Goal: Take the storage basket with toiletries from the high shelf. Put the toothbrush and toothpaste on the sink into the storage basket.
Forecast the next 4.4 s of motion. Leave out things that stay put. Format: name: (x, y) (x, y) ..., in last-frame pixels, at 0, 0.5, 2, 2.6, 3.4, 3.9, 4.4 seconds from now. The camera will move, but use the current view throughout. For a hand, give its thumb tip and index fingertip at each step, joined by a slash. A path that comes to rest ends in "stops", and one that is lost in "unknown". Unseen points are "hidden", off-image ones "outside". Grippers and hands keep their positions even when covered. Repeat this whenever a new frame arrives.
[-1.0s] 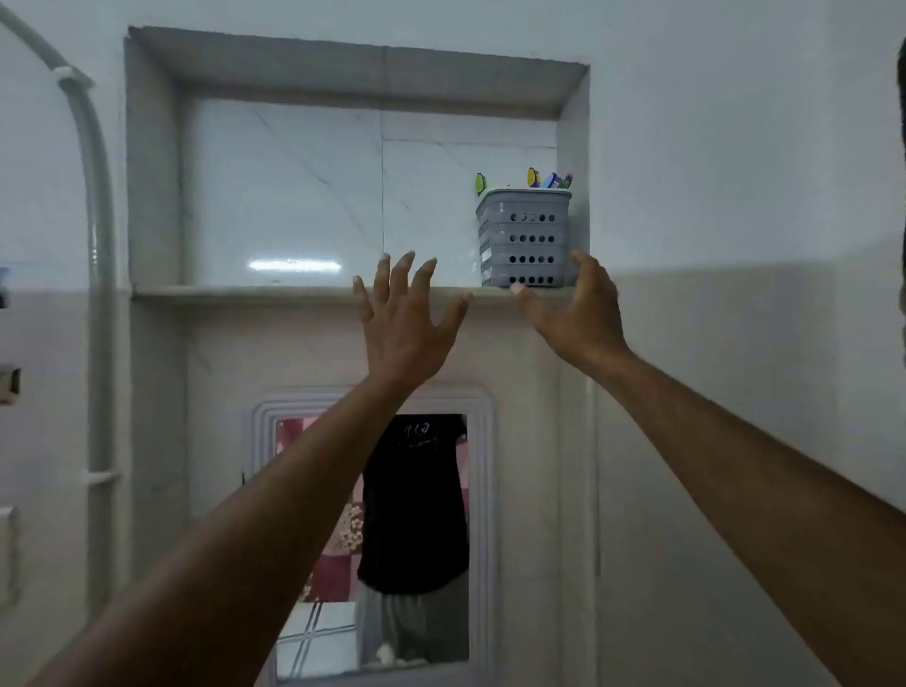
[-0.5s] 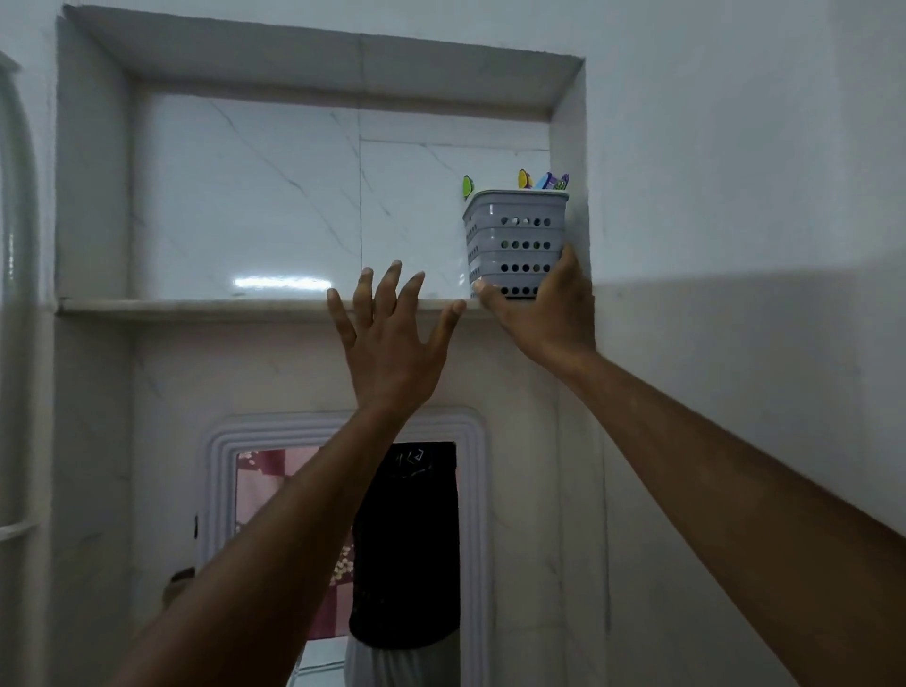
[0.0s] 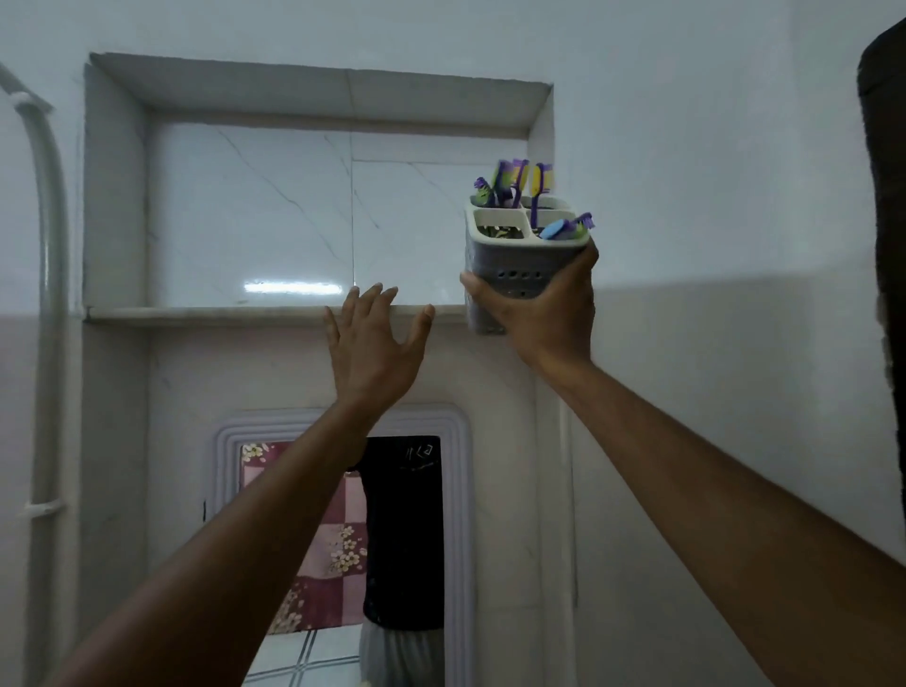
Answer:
grey perforated toothbrush basket: (521, 262) (520, 504) outside outside outside outside outside
left hand: (426, 306)/(392, 287) (424, 512)/(406, 479) outside outside outside outside outside
right hand: (464, 269)/(573, 228) (468, 515)/(555, 457) outside outside outside outside outside

